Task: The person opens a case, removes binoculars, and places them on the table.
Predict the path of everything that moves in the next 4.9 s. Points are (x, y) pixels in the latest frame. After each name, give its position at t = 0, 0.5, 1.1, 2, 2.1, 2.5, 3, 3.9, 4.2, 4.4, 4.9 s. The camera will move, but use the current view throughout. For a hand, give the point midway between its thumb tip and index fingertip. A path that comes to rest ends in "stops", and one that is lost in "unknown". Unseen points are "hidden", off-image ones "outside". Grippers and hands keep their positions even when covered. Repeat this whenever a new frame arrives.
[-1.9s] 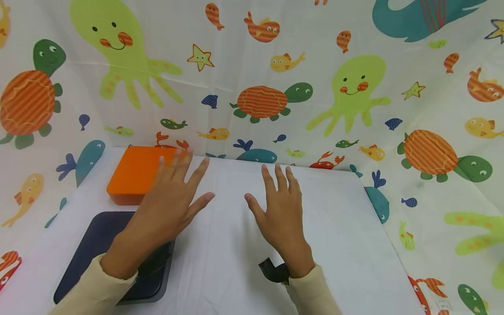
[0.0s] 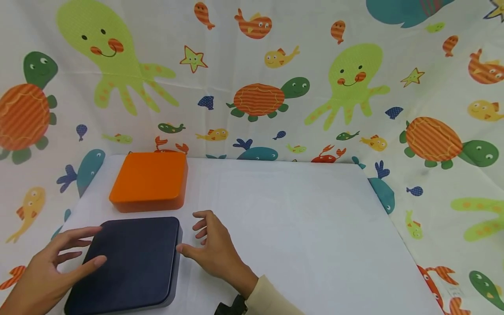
dark blue square lid: (128, 262) (128, 262) (125, 262) (124, 262) (126, 261) (140, 259) (163, 254) (201, 245) (214, 243) (223, 241) (238, 245)
left hand: (96, 237) (89, 248) (92, 250) (89, 250) (91, 249) (107, 247) (131, 241) (169, 234) (182, 231) (190, 229) (207, 233)
right hand: (178, 230) (168, 242) (165, 246) (166, 246) (169, 245) (182, 242) (202, 235) (234, 232) (246, 230) (254, 231) (269, 234)

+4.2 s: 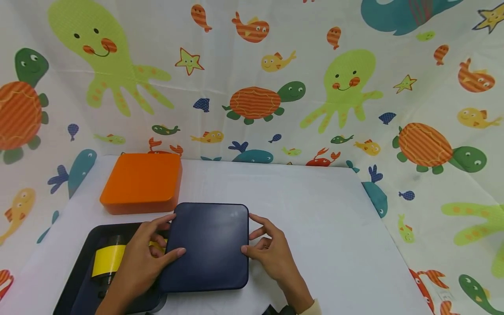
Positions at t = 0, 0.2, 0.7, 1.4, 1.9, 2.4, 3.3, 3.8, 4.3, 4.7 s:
dark blue square lid: (207, 245) (216, 243) (232, 248) (236, 252) (234, 254) (234, 256) stops
left hand: (175, 233) (183, 231) (200, 236) (205, 241) (203, 245) (204, 247) (203, 248) (211, 249) (215, 252) (173, 243)
right hand: (240, 233) (248, 233) (263, 237) (265, 242) (261, 246) (260, 247) (261, 251) (261, 241) (253, 230) (236, 225)

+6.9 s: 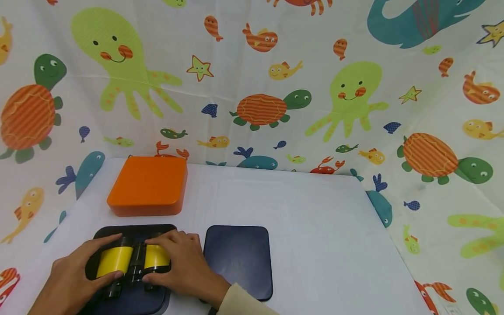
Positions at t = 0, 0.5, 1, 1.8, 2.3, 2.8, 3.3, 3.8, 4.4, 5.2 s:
yellow and black binoculars: (136, 261) (135, 262) (135, 261) (134, 264) (129, 259) (133, 254) (157, 252) (180, 250) (203, 249) (233, 253)
left hand: (116, 255) (116, 261) (111, 266) (107, 268) (99, 265) (101, 260) (129, 258) (155, 253) (179, 251) (212, 252)
right hand: (136, 261) (139, 260) (139, 259) (139, 259) (136, 255) (142, 249) (166, 247) (189, 246) (211, 246) (242, 252)

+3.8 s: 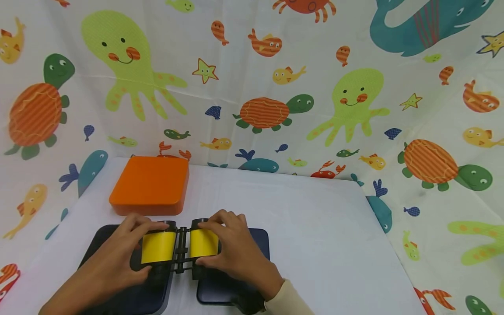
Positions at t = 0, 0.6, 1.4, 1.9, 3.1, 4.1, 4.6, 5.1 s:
yellow and black binoculars: (182, 249) (204, 249) (234, 254) (251, 255) (276, 261) (295, 263) (301, 263) (305, 264)
left hand: (156, 252) (181, 250) (213, 252) (231, 252) (258, 257) (279, 259) (286, 259) (291, 259)
right hand: (191, 245) (213, 246) (243, 253) (261, 255) (286, 261) (304, 262) (312, 263) (316, 263)

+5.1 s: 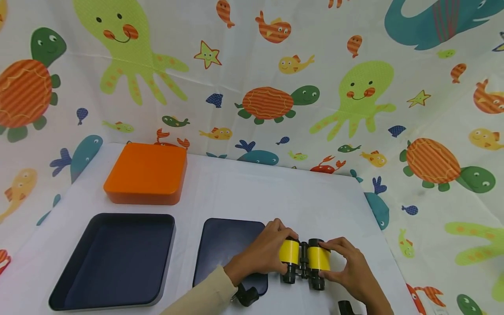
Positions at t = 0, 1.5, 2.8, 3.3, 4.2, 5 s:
left hand: (289, 254) (264, 233) (174, 173) (147, 157) (124, 159) (120, 164)
right hand: (314, 258) (287, 225) (212, 177) (189, 168) (173, 163) (171, 167)

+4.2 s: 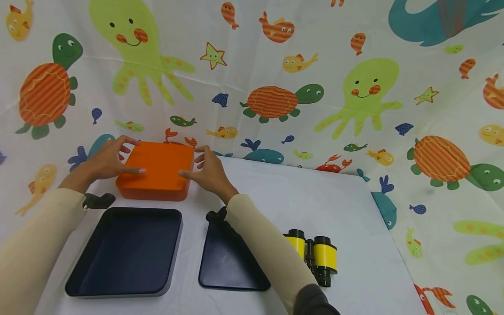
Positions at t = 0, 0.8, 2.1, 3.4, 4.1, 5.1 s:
orange square lid: (157, 165) (157, 165) (157, 166) (157, 165) (157, 162) (197, 163)
left hand: (135, 157) (131, 161) (128, 162) (126, 161) (124, 158) (168, 160)
right hand: (181, 160) (179, 164) (178, 168) (180, 166) (182, 160) (222, 163)

